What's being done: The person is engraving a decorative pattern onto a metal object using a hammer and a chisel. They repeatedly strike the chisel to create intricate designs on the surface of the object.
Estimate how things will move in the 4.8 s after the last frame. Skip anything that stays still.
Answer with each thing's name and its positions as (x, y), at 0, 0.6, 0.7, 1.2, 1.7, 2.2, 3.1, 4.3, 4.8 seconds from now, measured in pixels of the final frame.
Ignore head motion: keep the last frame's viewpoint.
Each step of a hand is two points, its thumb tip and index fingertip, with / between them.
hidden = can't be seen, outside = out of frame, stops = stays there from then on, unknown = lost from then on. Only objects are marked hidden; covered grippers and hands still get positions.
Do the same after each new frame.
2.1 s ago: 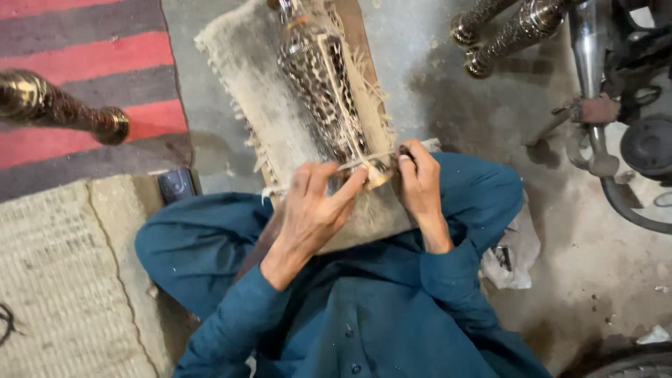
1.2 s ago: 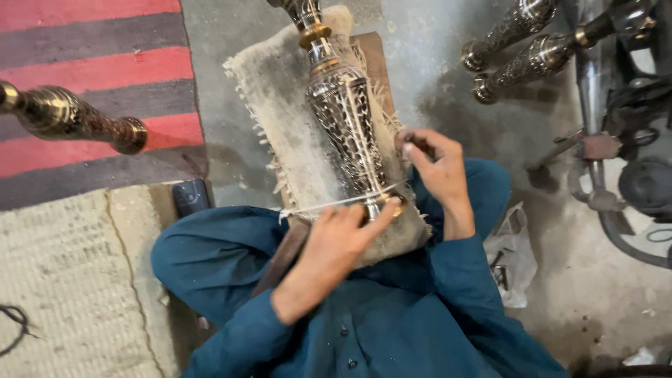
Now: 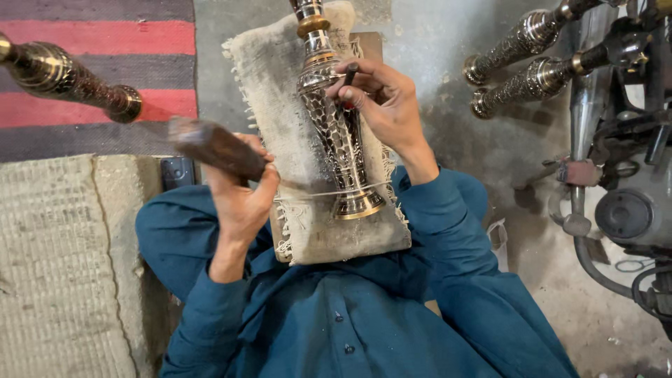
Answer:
dark wooden mallet stick: (226, 153) (241, 113) (246, 100) (258, 63) (250, 73) (235, 78) (249, 52) (236, 62) (251, 84)
left hand: (274, 166)/(241, 140) (249, 152)/(230, 107) (242, 141)/(229, 81) (249, 107)/(257, 33) (242, 105)/(253, 39) (232, 94)/(247, 34) (240, 86)/(250, 20) (219, 98)/(221, 37) (248, 123)/(236, 72)

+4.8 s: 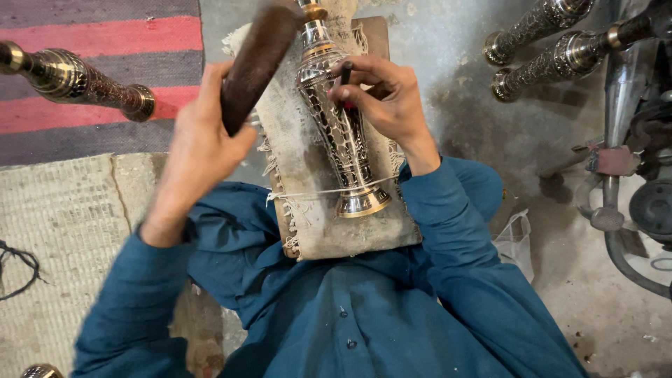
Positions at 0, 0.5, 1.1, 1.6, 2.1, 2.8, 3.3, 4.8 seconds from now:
dark wooden mallet stick: (248, 82) (259, 62) (252, 58) (237, 63) (252, 47) (240, 26) (215, 66) (243, 80)
small chisel with red band: (345, 84) (342, 84) (341, 83) (341, 81) (340, 80) (343, 71) (339, 71) (339, 84)
left hand: (248, 122)/(232, 70) (239, 103)/(252, 29) (226, 96)/(249, 37) (234, 89)/(250, 24) (231, 79)/(255, 18) (240, 74)/outside (210, 86)/(235, 22) (236, 102)/(252, 36)
right hand: (342, 91)/(339, 67) (340, 92)/(338, 68) (338, 94)/(335, 71) (338, 92)/(333, 69) (339, 90)/(331, 67) (341, 77)/(332, 56) (341, 76)/(332, 56) (336, 94)/(331, 73)

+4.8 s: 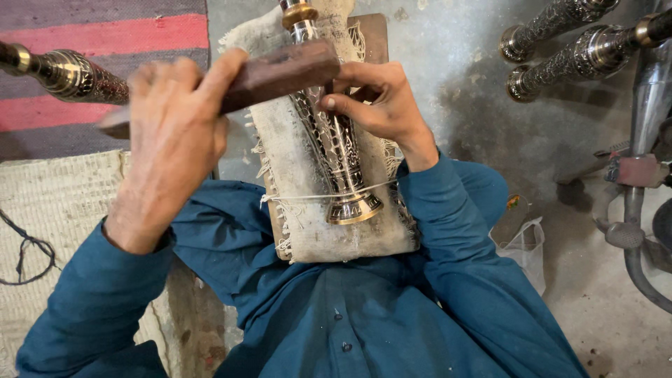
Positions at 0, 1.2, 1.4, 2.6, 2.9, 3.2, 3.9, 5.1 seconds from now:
dark wooden mallet stick: (226, 90) (235, 47) (229, 44) (218, 64) (210, 74) (204, 107) (257, 71) (248, 50)
small chisel with red band: (329, 91) (330, 90) (331, 87) (327, 80) (332, 77) (352, 84) (347, 90) (345, 94)
left hand: (221, 111)/(231, 46) (221, 94)/(237, 37) (220, 94)/(232, 29) (213, 83)/(226, 17) (198, 101)/(216, 37) (256, 135)/(225, 91) (238, 111)/(236, 50) (238, 76)/(264, 13)
right hand: (326, 102)/(321, 80) (329, 100)/(322, 84) (329, 97)/(318, 75) (324, 90)/(316, 71) (333, 82)/(325, 64) (351, 94)/(348, 72) (342, 99)/(342, 76) (342, 103)/(341, 76)

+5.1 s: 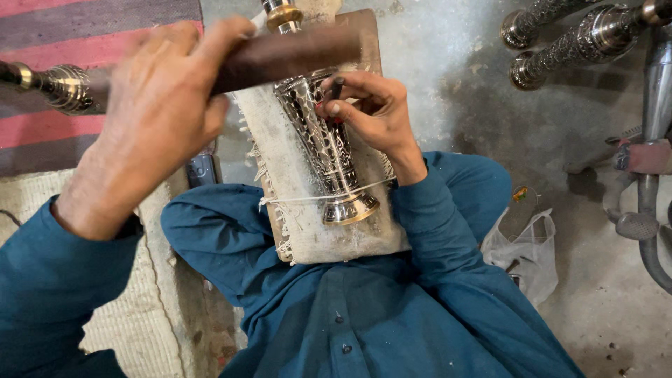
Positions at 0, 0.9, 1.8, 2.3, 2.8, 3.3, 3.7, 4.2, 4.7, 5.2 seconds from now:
dark wooden mallet stick: (226, 65) (232, 58) (247, 56) (216, 74) (209, 71) (247, 201) (235, 210) (235, 210) (249, 194) (218, 120)
small chisel with red band: (335, 99) (336, 97) (329, 91) (328, 94) (370, 74) (384, 112) (382, 110) (335, 109) (331, 110) (329, 108)
left hand: (222, 89)/(241, 26) (213, 77)/(244, 30) (230, 94)/(244, 19) (211, 90)/(237, 23) (205, 115)/(197, 60) (261, 206)/(244, 168) (387, 210)/(391, 203) (345, 215)/(346, 207) (259, 212)/(246, 183) (221, 144)/(221, 83)
right hand: (332, 107)/(330, 80) (334, 106)/(329, 84) (328, 100)/(318, 81) (325, 102)/(320, 83) (366, 76)/(361, 61) (381, 111)/(383, 93) (379, 109)/(383, 90) (329, 116)/(329, 92) stops

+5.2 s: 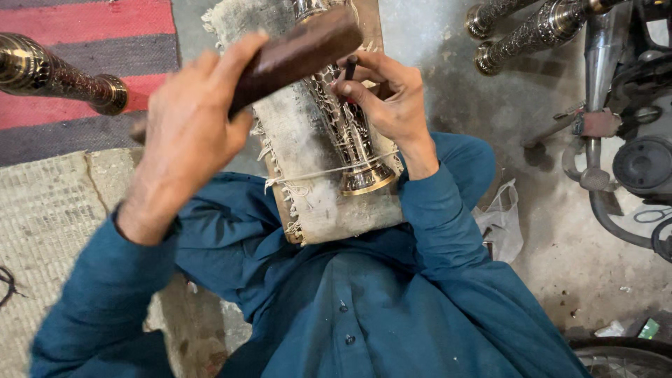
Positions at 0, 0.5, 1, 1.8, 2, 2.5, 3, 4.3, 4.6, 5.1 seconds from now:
dark wooden mallet stick: (254, 77) (244, 62) (231, 66) (233, 53) (229, 49) (234, 43) (251, 43) (223, 46) (221, 83) (247, 86)
small chisel with red band: (349, 76) (347, 76) (344, 76) (345, 74) (346, 72) (349, 74) (345, 66) (382, 57) (366, 87) (359, 87)
left hand: (243, 111)/(255, 39) (228, 87)/(260, 13) (236, 88)/(248, 16) (236, 72)/outside (238, 66)/outside (226, 67)/(252, 6) (247, 82)/(244, 9) (224, 87)/(209, 17) (265, 118)/(239, 84) (240, 121)/(242, 43)
right hand: (345, 87)/(345, 58) (341, 85)/(342, 57) (342, 86)/(341, 56) (344, 86)/(343, 55) (345, 84)/(343, 52) (346, 78)/(341, 48) (344, 76)/(336, 48) (374, 57)/(373, 42) (358, 88)/(363, 70) (353, 89)/(357, 70)

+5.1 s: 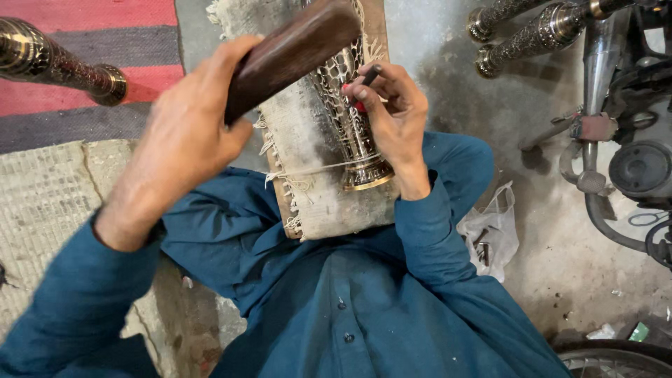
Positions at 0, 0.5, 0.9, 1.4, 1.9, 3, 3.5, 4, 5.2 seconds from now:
dark wooden mallet stick: (257, 79) (272, 47) (262, 54) (224, 52) (242, 47) (256, 37) (251, 31) (268, 20) (244, 192)
small chisel with red band: (365, 85) (363, 85) (361, 85) (360, 87) (360, 87) (367, 81) (365, 84) (364, 85) (356, 67)
left hand: (247, 115)/(253, 36) (248, 70)/(290, 0) (244, 66)/(283, 14) (223, 57)/(267, 28) (232, 58)/(274, 12) (239, 55)/outside (257, 58)/(283, 3) (266, 29)/outside (346, 191)/(379, 165)
right hand: (359, 87)/(364, 69) (357, 89)/(364, 67) (356, 90)/(366, 62) (354, 91)/(363, 65) (353, 91)/(358, 66) (364, 85)/(364, 61) (360, 88)/(364, 60) (357, 88)/(360, 65) (356, 78)/(349, 49)

